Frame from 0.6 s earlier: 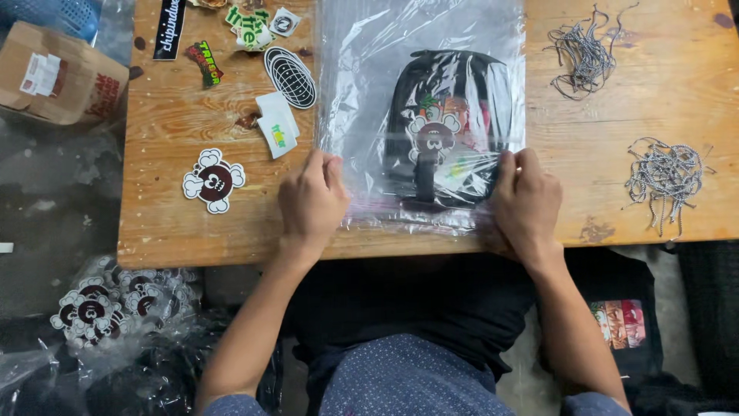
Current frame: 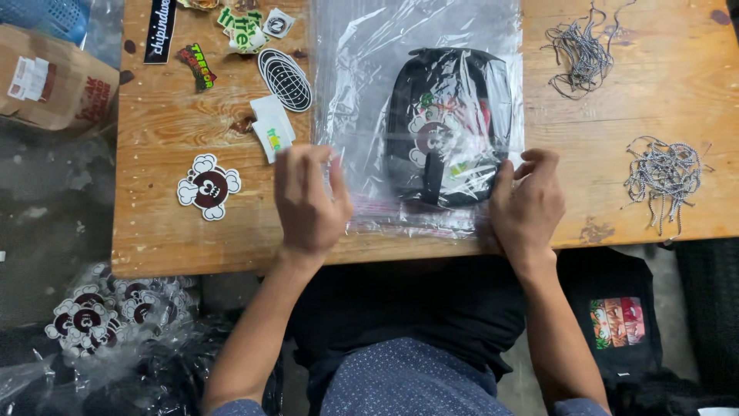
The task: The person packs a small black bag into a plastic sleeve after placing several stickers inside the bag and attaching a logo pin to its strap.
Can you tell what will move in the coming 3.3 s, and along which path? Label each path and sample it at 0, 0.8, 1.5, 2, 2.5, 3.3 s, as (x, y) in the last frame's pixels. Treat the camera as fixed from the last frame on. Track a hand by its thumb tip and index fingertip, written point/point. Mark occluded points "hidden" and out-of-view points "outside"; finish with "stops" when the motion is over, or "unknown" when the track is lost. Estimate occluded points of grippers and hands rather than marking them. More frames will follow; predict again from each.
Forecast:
small black bag in clear plastic sleeve: (443, 128) (447, 128) (445, 127) (445, 128) (451, 126) (454, 212)
left hand: (335, 156)/(336, 153) (404, 196)/(408, 155) (400, 213)/(383, 153) (380, 195)/(387, 153) (400, 165)/(394, 143) (360, 204)/(356, 185)
right hand: (509, 163)/(527, 157) (466, 218)/(482, 162) (458, 215)/(482, 155) (484, 216)/(486, 152) (461, 186)/(452, 123) (532, 201)/(516, 193)

